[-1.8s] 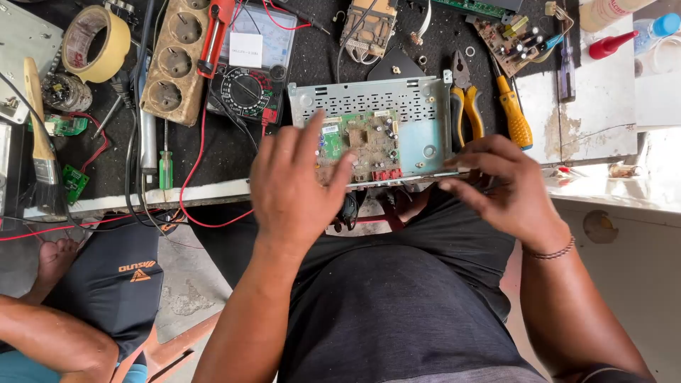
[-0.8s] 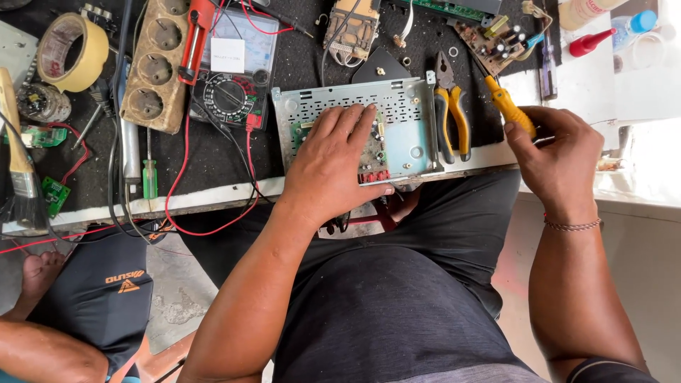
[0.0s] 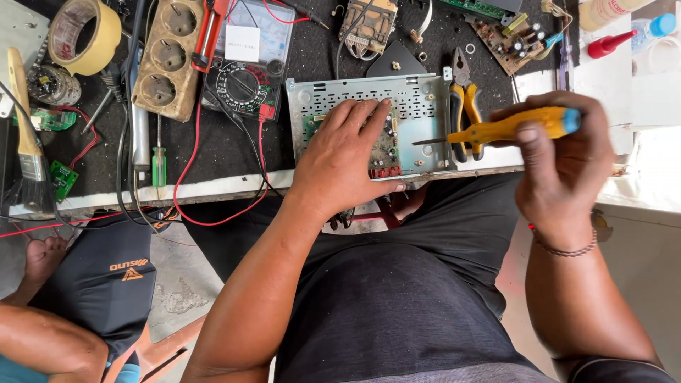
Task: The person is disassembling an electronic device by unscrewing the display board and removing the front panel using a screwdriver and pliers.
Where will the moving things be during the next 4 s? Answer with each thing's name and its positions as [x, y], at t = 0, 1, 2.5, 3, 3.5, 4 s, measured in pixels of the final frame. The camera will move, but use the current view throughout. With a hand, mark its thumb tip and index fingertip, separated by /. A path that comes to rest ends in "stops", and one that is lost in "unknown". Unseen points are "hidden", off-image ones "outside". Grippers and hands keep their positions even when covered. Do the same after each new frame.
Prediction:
yellow-handled screwdriver: [500, 130] [459, 138] [434, 130] [421, 146] [527, 130] [494, 146]
right hand: [528, 126]/[539, 105] [465, 139]/[480, 114] [408, 139]/[452, 122] [405, 148]/[432, 131] [523, 135]/[563, 108] [502, 151]/[526, 137]

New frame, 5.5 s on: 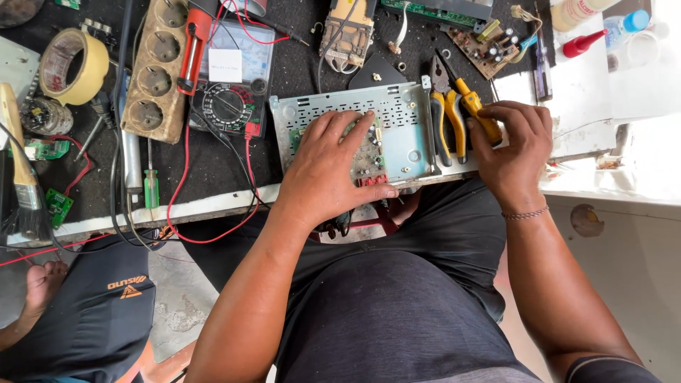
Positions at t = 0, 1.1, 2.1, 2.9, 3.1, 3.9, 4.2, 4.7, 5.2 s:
brown circuit board with capacitors: [487, 47] [490, 46] [508, 18] [549, 31] [551, 44] [505, 75] [492, 65] stops
black front panel with green display board and attached module: [436, 11] [436, 11] [436, 11] [436, 11] [436, 11] [436, 11] [398, 8] [424, 3] [481, 10]
left hand: [394, 193]/[370, 113] [347, 209]/[345, 175] [352, 192]/[344, 156] [358, 185]/[351, 149] [354, 188]/[349, 150] [344, 191]/[336, 152] [344, 193]/[336, 154] [348, 193]/[339, 153] [372, 167]/[351, 91]
right hand: [472, 119]/[482, 114] [504, 49]/[530, 28] outside outside [610, 17]/[575, 23] [516, 34]/[532, 26] [447, 45]/[459, 7] [479, 12]/outside outside

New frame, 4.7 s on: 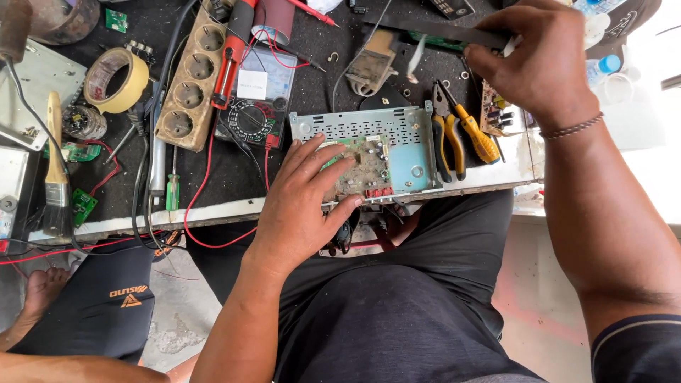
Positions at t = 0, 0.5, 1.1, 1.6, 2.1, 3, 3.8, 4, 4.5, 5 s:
yellow-handled screwdriver: [471, 128] [471, 128] [471, 128] [470, 124] [473, 126] [501, 153] [465, 101] [469, 96] [470, 179] [460, 196]
black front panel with green display board and attached module: [436, 33] [485, 32] [457, 91] [320, 112] [350, 151] [349, 178] [343, 187] [336, 195] [337, 209] [332, 212]
left hand: [359, 197]/[353, 161] [383, 173]/[368, 106] [415, 129]/[424, 115] [325, 143]/[337, 122] [360, 172]/[362, 140] [340, 163]/[348, 143] [329, 154]/[374, 146] [324, 161]/[369, 160] [335, 164]/[374, 177] [341, 166]/[366, 152]
right hand: [475, 48]/[477, 30] [522, 37]/[541, 9] [470, 71]/[468, 34] [473, 135]/[481, 123] [477, 150]/[483, 119] [503, 172]/[509, 148] [458, 110]/[469, 94] [464, 107]/[476, 89] [482, 201]/[493, 169] [471, 214]/[476, 187]

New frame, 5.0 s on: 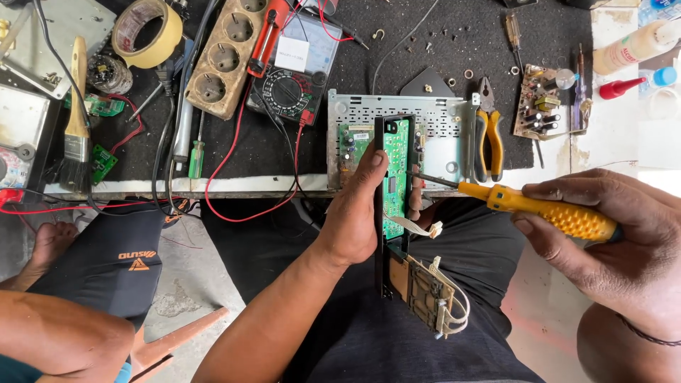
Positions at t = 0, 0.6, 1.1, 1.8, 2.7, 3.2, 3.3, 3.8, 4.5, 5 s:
yellow-handled screwdriver: [516, 202] [509, 198] [511, 193] [510, 204] [508, 203] [506, 210] [501, 213] [493, 219] [495, 191] [479, 181]
left hand: [383, 154]/[408, 143] [382, 154]/[406, 139] [380, 155]/[402, 135] [390, 194]/[384, 161] [384, 160]/[413, 143] [392, 172]/[400, 130] [390, 173]/[395, 136] [384, 178]/[403, 149] [383, 162]/[414, 162] [390, 167]/[412, 152]
right hand: [525, 222]/[534, 194] [519, 214]/[531, 187] [523, 199]/[534, 179] [519, 230]/[538, 193] [521, 216]/[533, 197] [521, 215]/[519, 209] [516, 225]/[513, 209] [496, 247]/[509, 208] [504, 209]/[492, 184] [492, 191]/[477, 182]

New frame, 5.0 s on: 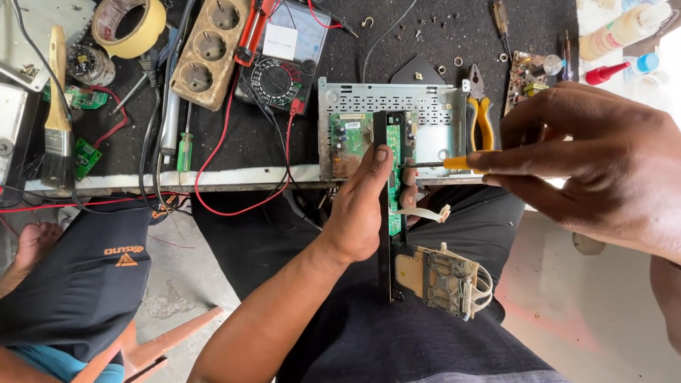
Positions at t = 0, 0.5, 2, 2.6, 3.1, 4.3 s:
yellow-handled screwdriver: [473, 163] [494, 158] [498, 162] [494, 164] [495, 163] [454, 178]
black front panel with green display board and attached module: [390, 205] [389, 202] [395, 203] [396, 204] [394, 202] [402, 214]
left hand: [384, 152]/[405, 138] [378, 145]/[402, 138] [388, 147]/[410, 161] [387, 148]/[409, 156] [384, 146]/[409, 156] [391, 157]/[396, 151]
right hand: [487, 171]/[472, 162] [483, 178]/[480, 125] [489, 179]/[482, 140] [508, 168]/[496, 145] [497, 173]/[492, 149] [422, 196]/[427, 180]

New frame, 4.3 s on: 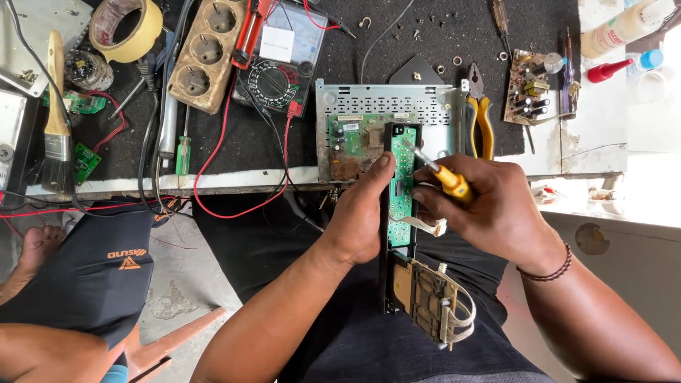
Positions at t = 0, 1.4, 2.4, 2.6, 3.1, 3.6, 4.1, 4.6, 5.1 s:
yellow-handled screwdriver: [450, 181] [486, 5] [499, 183] [498, 182] [497, 183] [499, 187] [503, 188] [481, 187] [498, 171]
black front panel with green display board and attached module: [399, 216] [376, 214] [367, 223] [367, 223] [369, 225] [372, 229] [373, 233] [369, 232] [377, 227]
left hand: [387, 159]/[393, 153] [361, 148]/[405, 173] [383, 163]/[408, 147] [385, 162]/[413, 166] [386, 165]/[410, 145] [392, 171]/[404, 137] [397, 177]/[411, 137] [392, 174]/[404, 137] [400, 166]/[411, 126]
right hand: [418, 199]/[423, 183] [454, 25]/[457, 13] [503, 198]/[514, 175] [503, 197]/[514, 174] [502, 201]/[511, 177] [507, 206]/[516, 178] [507, 205]/[510, 181] [498, 203]/[488, 187] [508, 180]/[501, 155]

